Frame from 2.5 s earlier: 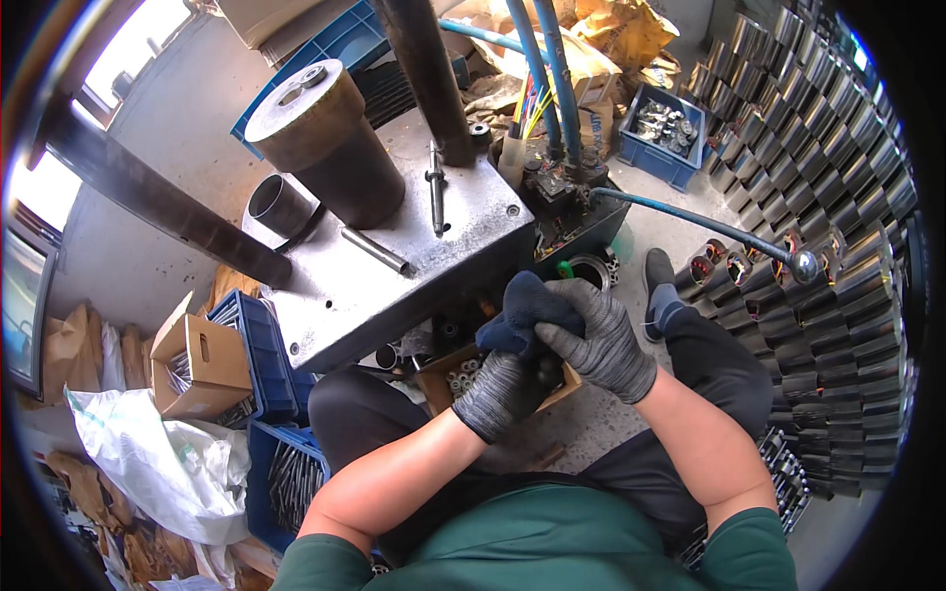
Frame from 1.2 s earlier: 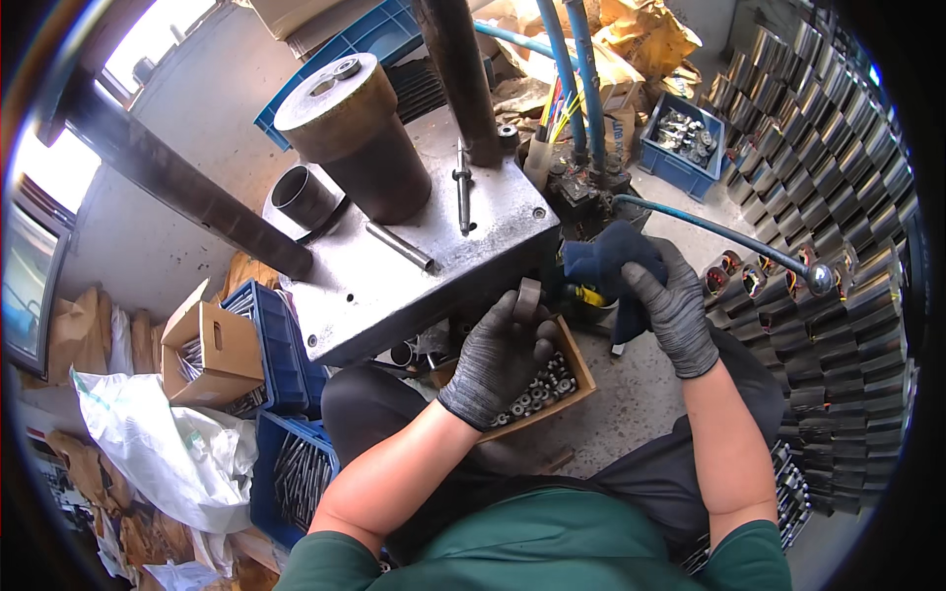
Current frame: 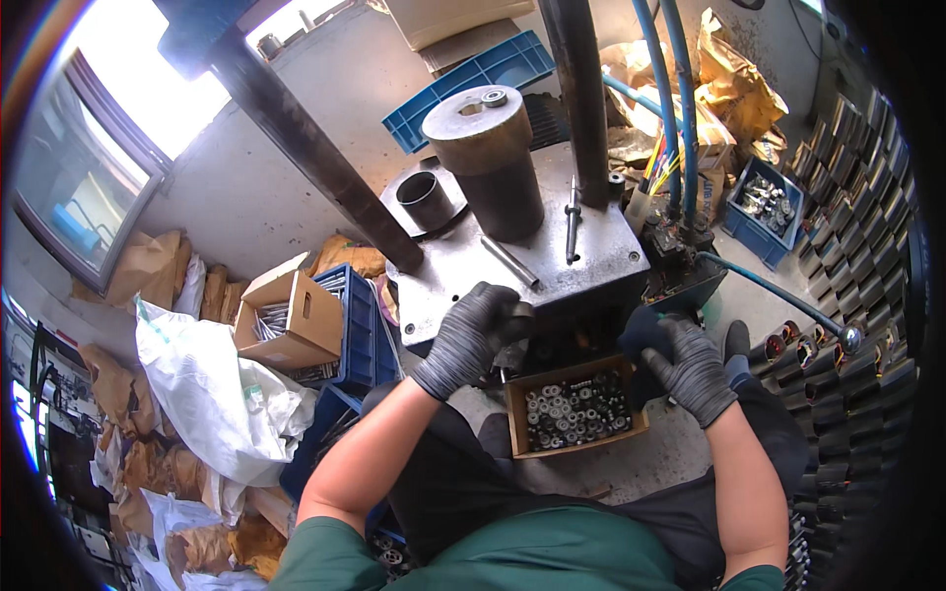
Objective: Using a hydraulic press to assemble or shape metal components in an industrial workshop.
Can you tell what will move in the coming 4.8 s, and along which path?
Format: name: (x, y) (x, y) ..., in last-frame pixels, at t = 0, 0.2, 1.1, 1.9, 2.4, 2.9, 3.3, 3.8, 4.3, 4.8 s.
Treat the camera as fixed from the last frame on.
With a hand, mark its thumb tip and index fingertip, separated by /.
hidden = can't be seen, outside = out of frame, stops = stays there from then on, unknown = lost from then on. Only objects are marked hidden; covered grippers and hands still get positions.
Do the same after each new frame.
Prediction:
dark blue cloth: (645, 343) (627, 389) (636, 403) (636, 403) (636, 403) (636, 403) (636, 403) hidden hidden hidden
round dark metal ring part: (519, 315) (472, 303) (481, 298) (438, 295) (475, 300) (476, 299) (477, 302) (454, 248) (449, 127) (461, 111)
left hand: (523, 325)/(515, 302) (475, 311)/(467, 284) (490, 303)/(482, 280) (443, 298)/(427, 270) (492, 311)/(480, 267) (483, 307)/(470, 300) (485, 305)/(472, 305) (465, 256)/(448, 242) (456, 133)/(448, 125) (480, 116)/(461, 112)
right hand: (650, 356)/(662, 325) (629, 392)/(639, 367) (648, 386)/(652, 364) (661, 364)/(696, 353) (655, 364)/(664, 347) (661, 372)/(651, 366) (652, 380)/(641, 366) (622, 407)/(614, 378) (610, 409)/(609, 379) (610, 415)/(610, 385)

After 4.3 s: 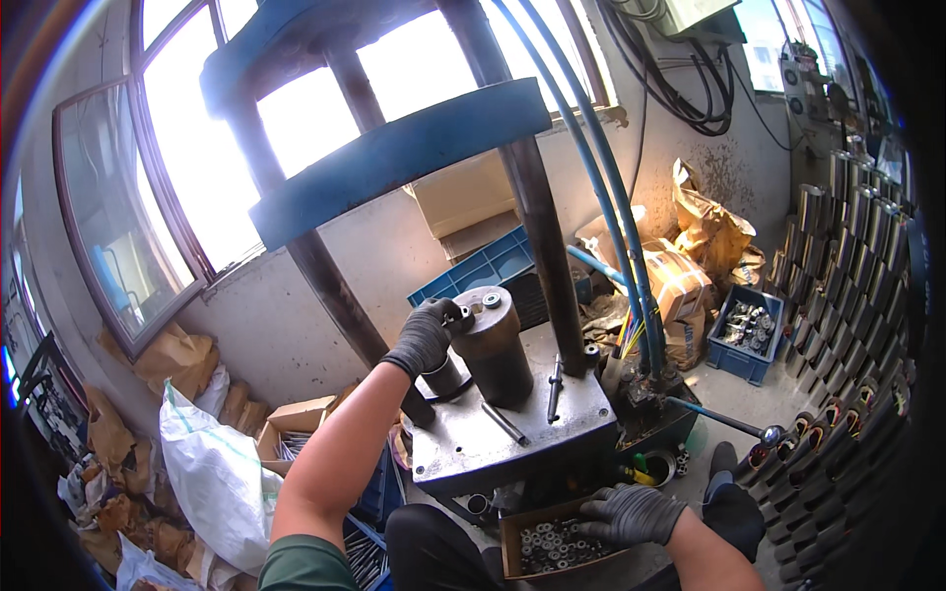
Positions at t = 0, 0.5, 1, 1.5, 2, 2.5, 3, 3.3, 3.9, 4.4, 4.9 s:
round dark metal ring part: (460, 318) (470, 303) stops
steel shaft with bearing: (554, 389) (554, 389) (554, 389) (544, 383) (554, 474) (541, 461) (520, 456) (494, 439) (443, 282) (463, 274) (459, 274)
plain steel tube: (504, 423) (504, 423) (504, 423) (504, 423) (504, 423) (499, 422) (486, 421) (459, 401) (398, 240) (447, 217) (441, 222)
left hand: (465, 322)/(459, 314) (484, 307)/(470, 301) (528, 358)/(530, 342) (554, 403)/(542, 404) (567, 483)/(571, 479) (558, 470)/(562, 466) (536, 461)/(536, 462) (506, 446)/(501, 436) (450, 280)/(437, 261) (466, 279)/(459, 260) (470, 281)/(463, 274)
right hand: (582, 531)/(586, 509) (583, 535)/(586, 514) (589, 529)/(590, 508) (593, 525)/(596, 505) (595, 533)/(596, 512) (598, 536)/(600, 513) (594, 535)/(595, 514) (591, 537)/(592, 519) (591, 537)/(589, 520) (588, 541)/(588, 523) (589, 544)/(593, 528)

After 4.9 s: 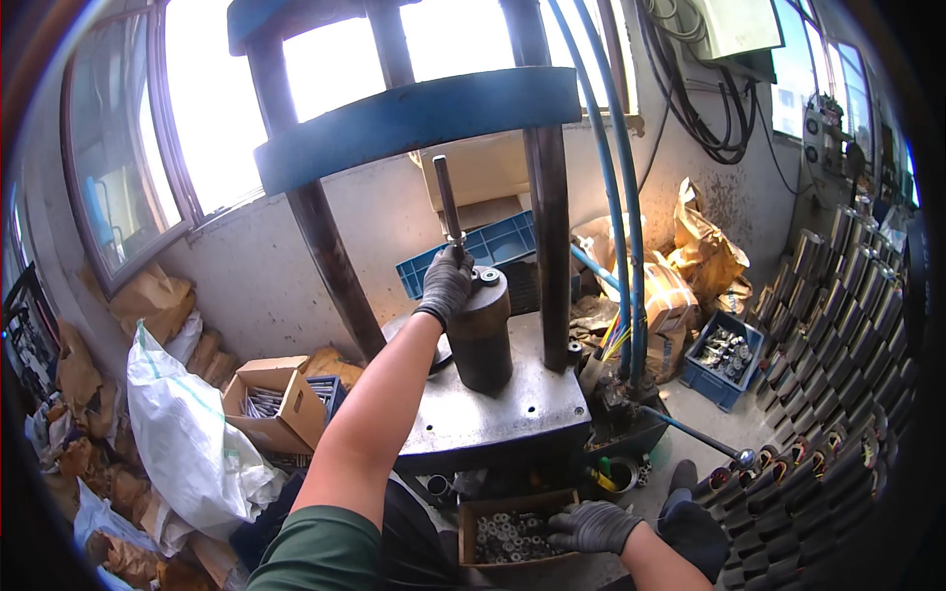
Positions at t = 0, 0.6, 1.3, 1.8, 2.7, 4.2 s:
steel shaft with bearing: (457, 248) (479, 243) (468, 245) (468, 243) (469, 241) (469, 255)
plain steel tube: (446, 194) (466, 190) stops
blue lever with metal ball knob: (695, 433) (686, 428) (688, 428) (688, 453) (685, 453) (683, 419)
left hand: (466, 257)/(459, 250) (495, 251)/(496, 249) (484, 257)/(481, 252) (486, 255)/(480, 252) (487, 254)/(481, 252) (466, 237)/(478, 241)
right hand: (550, 539)/(554, 524) (689, 479)/(685, 456) (696, 481)/(700, 456) (700, 527)/(701, 515) (698, 528)/(702, 517) (725, 395)/(726, 360)

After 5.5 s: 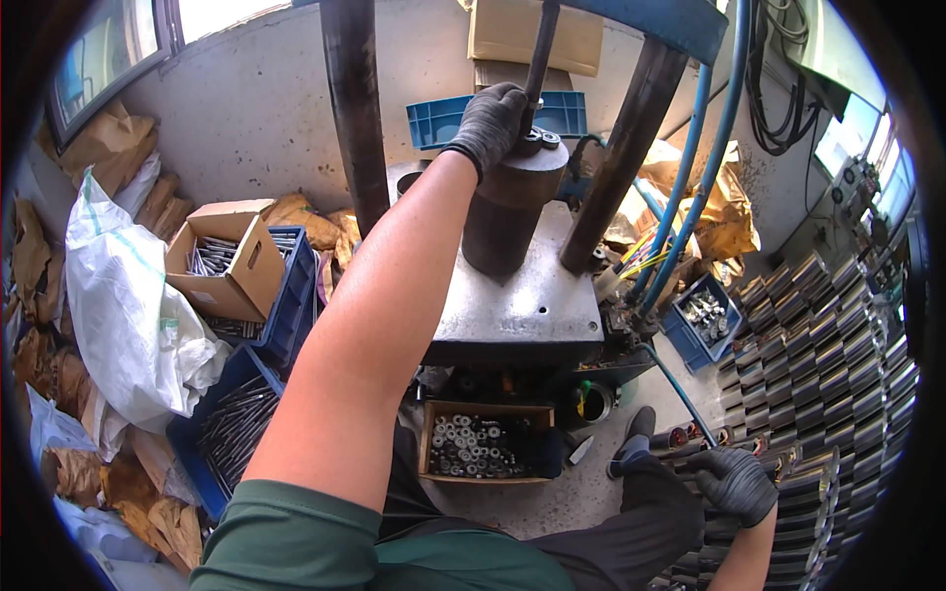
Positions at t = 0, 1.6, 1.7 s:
right hand: (704, 473)/(696, 456) (724, 444)/(720, 430) (732, 431)/(729, 418)

